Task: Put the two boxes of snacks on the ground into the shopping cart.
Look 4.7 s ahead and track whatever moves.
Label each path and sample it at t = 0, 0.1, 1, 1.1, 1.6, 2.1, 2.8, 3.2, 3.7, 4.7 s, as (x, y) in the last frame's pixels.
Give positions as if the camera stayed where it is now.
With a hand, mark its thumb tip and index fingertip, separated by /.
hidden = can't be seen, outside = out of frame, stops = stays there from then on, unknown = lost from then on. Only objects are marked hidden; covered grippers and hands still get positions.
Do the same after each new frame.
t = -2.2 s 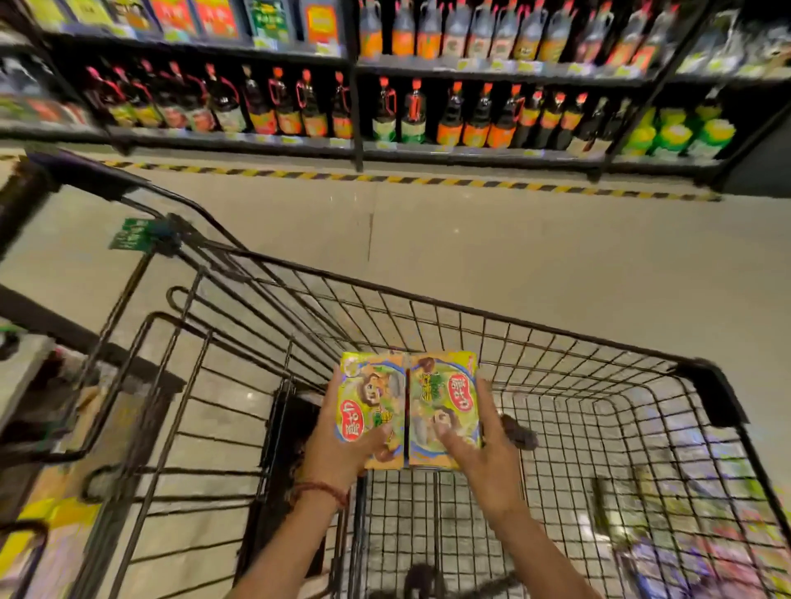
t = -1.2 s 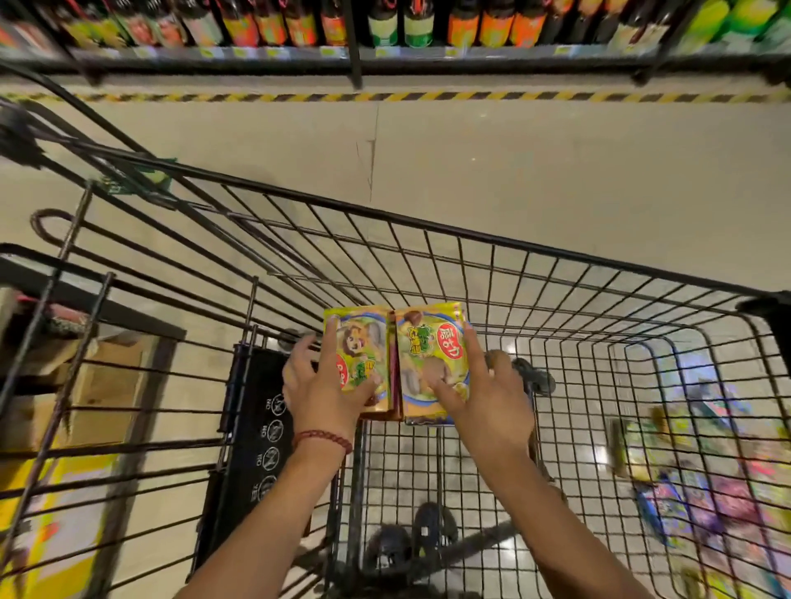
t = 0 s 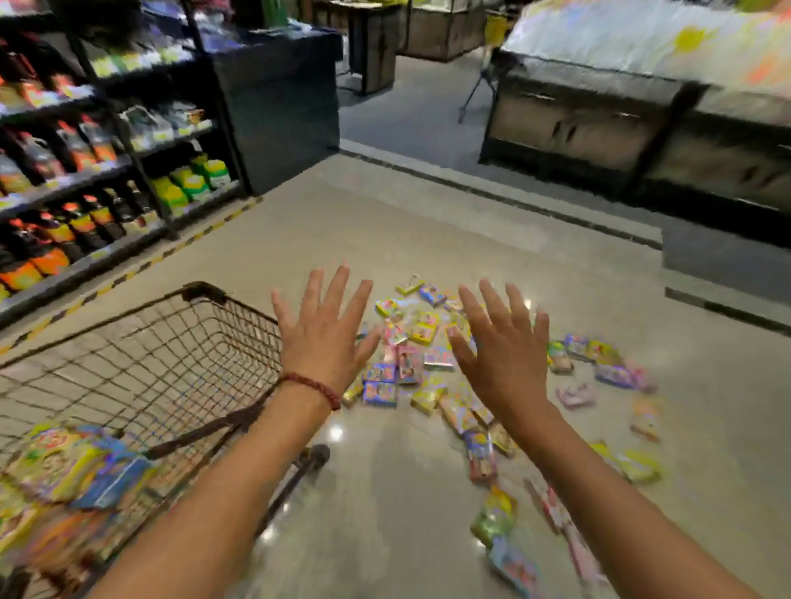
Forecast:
light blue cartoon biscuit box: (514, 567) (514, 567) (514, 567) (514, 567) (521, 570) (506, 589) outside (509, 589) (552, 564) (372, 557)
bright pink cartoon biscuit box: hidden outside outside outside outside outside outside outside outside (575, 482)
left hand: (373, 343)/(362, 294) (444, 377)/(435, 321) (561, 589)/(563, 548) (550, 592)/(552, 554) (511, 580)/(526, 539) outside/(512, 560) outside/(480, 583) outside/(504, 563) (561, 588)/(533, 526) (409, 523)/(290, 454)
right hand: (453, 330)/(466, 295) (550, 369)/(561, 331) outside outside outside outside outside outside outside/(635, 597) (536, 475)/(576, 404)

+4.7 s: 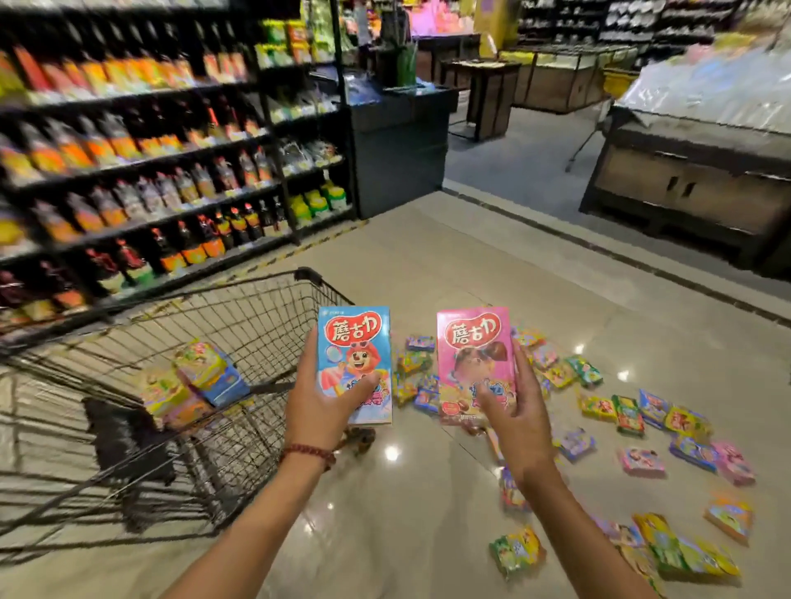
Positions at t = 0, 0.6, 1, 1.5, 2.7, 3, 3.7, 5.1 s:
light blue cartoon biscuit box: (355, 364) (112, 297) (55, 290) (102, 337) (134, 362) (110, 343) hidden hidden
bright pink cartoon biscuit box: (476, 364) (207, 268) (146, 262) (159, 297) (164, 337) (172, 332) (172, 332) hidden
left hand: (383, 377)/(330, 324) (163, 315)/(104, 282) (93, 298)/(43, 289) (130, 345)/(97, 342) (150, 364)/(120, 361) (175, 313)/(155, 292) (352, 252)/(352, 233) (605, 550)/(624, 513)
right hand: (476, 387)/(507, 341) (235, 295)/(246, 255) (172, 287)/(182, 256) (179, 318)/(179, 296) (189, 339)/(199, 327) (212, 288)/(225, 276) (417, 259)/(438, 243) outside

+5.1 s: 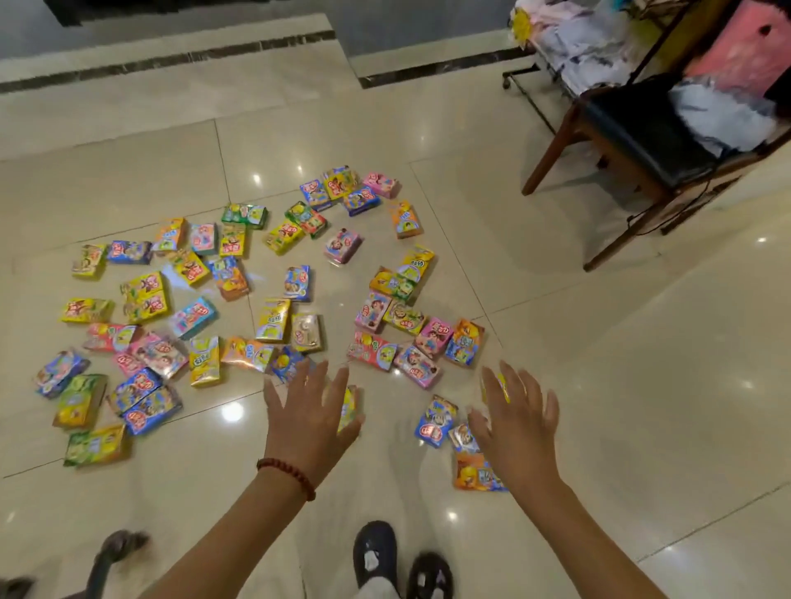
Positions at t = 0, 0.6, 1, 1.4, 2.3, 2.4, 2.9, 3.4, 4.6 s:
yellow and green SpongeBob snack box: (347, 406) (347, 406) (354, 412) (368, 418) (352, 425) (341, 424) (240, 395) outside hidden
blue and brown cartoon biscuit box: (436, 420) (436, 420) (437, 417) (423, 412) (399, 409) (395, 404) (329, 348) outside hidden
left hand: (357, 428)/(339, 375) (355, 420)/(340, 397) (368, 421)/(337, 402) (376, 428)/(354, 397) (362, 433)/(328, 405) (356, 430)/(315, 402) (269, 403)/(183, 364) outside unknown
right hand: (473, 406)/(484, 385) (421, 433)/(441, 425) (416, 423)/(457, 418) (409, 431)/(438, 409) (395, 420)/(413, 388) (392, 416)/(409, 382) (329, 369)/(353, 306) (16, 279)/(7, 70) unknown

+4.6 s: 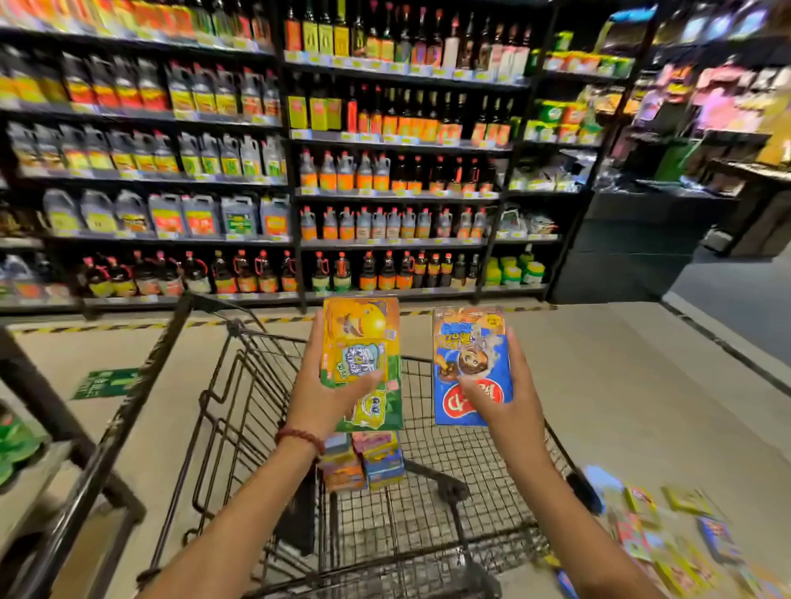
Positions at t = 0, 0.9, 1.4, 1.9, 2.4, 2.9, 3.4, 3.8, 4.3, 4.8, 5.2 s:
yellow and green SpongeBob snack box: (361, 362) (320, 384) (323, 415) (318, 418) (303, 411) stops
blue and brown cartoon biscuit box: (472, 366) (376, 352) (359, 388) (356, 398) (361, 412) stops
left hand: (381, 375)/(324, 308) (332, 387)/(300, 357) (333, 418)/(304, 395) (325, 420)/(301, 405) (376, 357)/(367, 329) (531, 369)/(530, 323) outside unknown
right hand: (462, 377)/(501, 330) (377, 370)/(384, 347) (359, 397)/(375, 379) (359, 410)/(376, 387) (424, 368)/(439, 359) (617, 419)/(643, 405) unknown

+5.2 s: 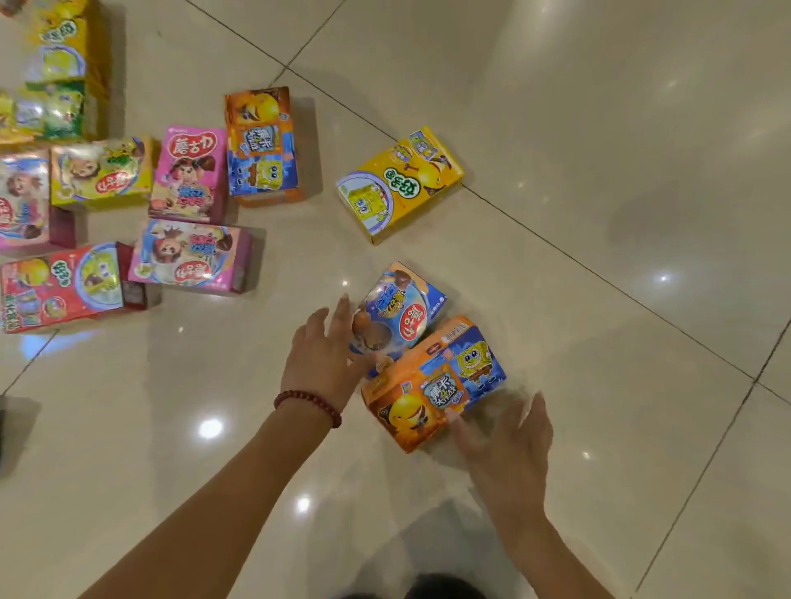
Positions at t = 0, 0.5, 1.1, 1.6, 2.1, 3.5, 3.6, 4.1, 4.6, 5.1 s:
blue and peach cartoon biscuit box: (395, 314) (373, 345) outside hidden hidden hidden hidden hidden hidden hidden
orange and blue SpongeBob snack box: (434, 383) (420, 368) hidden hidden hidden hidden hidden hidden hidden hidden
left hand: (382, 349)/(343, 289) (396, 378)/(380, 322) outside unknown
right hand: (447, 404)/(491, 401) (405, 386)/(460, 340) unknown

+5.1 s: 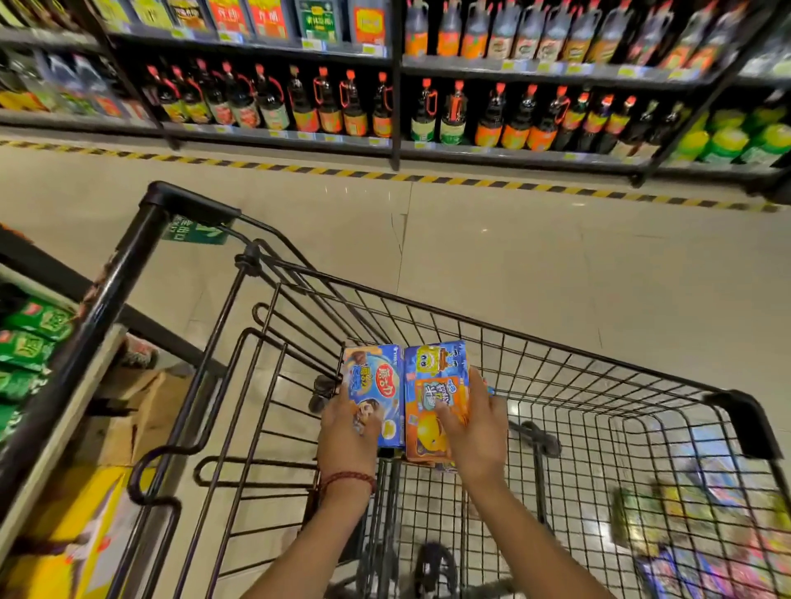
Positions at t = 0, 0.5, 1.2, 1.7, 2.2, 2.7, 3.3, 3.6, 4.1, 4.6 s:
blue and peach cartoon biscuit box: (373, 395) (372, 481) hidden hidden hidden hidden hidden hidden hidden hidden
orange and blue SpongeBob snack box: (436, 401) (446, 470) hidden hidden hidden hidden hidden hidden hidden hidden
left hand: (379, 405)/(353, 382) (527, 318)/(529, 241) unknown
right hand: (440, 400)/(473, 364) (640, 372)/(678, 320) unknown

